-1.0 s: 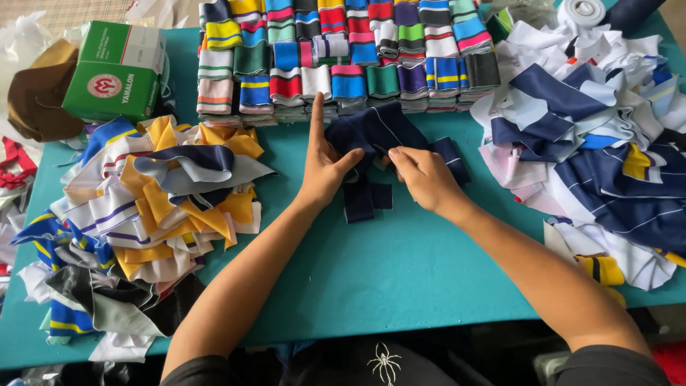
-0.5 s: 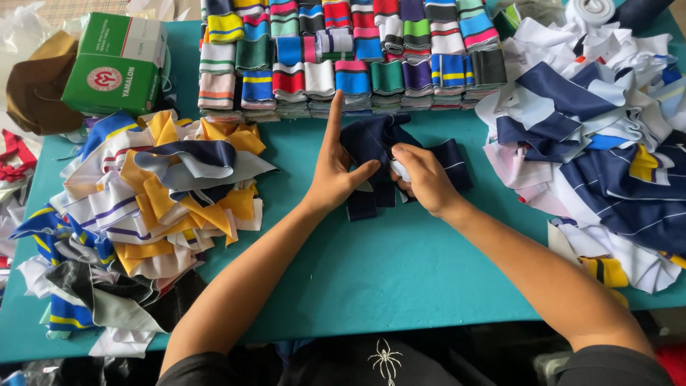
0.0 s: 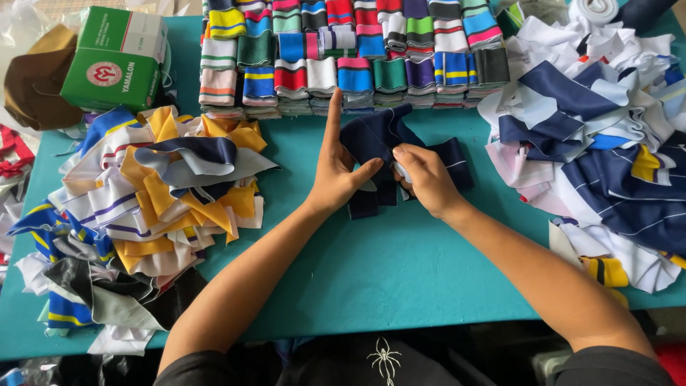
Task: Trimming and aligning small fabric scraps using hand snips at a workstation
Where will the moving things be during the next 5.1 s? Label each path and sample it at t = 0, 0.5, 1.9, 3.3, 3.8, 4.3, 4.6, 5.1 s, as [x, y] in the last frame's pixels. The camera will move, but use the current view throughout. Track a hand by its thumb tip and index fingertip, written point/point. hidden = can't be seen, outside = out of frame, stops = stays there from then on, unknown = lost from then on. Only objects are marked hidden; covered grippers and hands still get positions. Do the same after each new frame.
navy fabric with thin white stripes: [384, 136] [384, 135] [387, 142] [388, 149] [387, 153] [392, 160] [393, 153] [415, 164]
white-handled hand snips: [399, 168] [398, 168] [401, 170] [402, 171] [403, 172] [422, 157] [433, 153] [486, 126]
left hand: [381, 164]/[348, 96] [381, 167]/[348, 95] [390, 175]/[355, 97] [396, 186]/[362, 101] [388, 172]/[362, 105] [376, 151]/[361, 100] [340, 129]/[336, 95] [377, 143]/[380, 139]
right hand: [397, 149]/[393, 171] [396, 149]/[391, 171] [397, 149]/[393, 170] [398, 149]/[405, 176] [398, 149]/[404, 174] [403, 152]/[403, 166] [429, 163]/[428, 150] [466, 136]/[470, 115]

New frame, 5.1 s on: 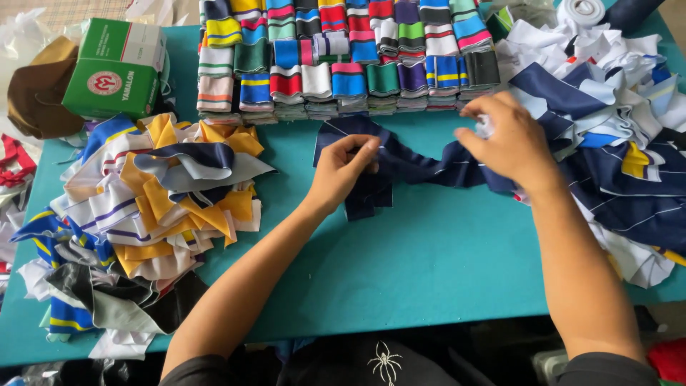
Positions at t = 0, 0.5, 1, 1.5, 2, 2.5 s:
navy fabric with thin white stripes: [413, 164] [401, 150] [397, 142] [388, 136] stops
white-handled hand snips: [482, 125] [437, 134] [400, 176] stops
left hand: [375, 143]/[378, 140] [349, 132]/[350, 110] [360, 143]/[348, 102] [380, 161]/[363, 107] [376, 160]/[352, 103] [385, 163]/[368, 109]
right hand: [463, 135]/[466, 114] [426, 140]/[428, 128] [397, 156]/[380, 165] [396, 156]/[385, 171] [394, 156]/[387, 173] [394, 154]/[401, 176]

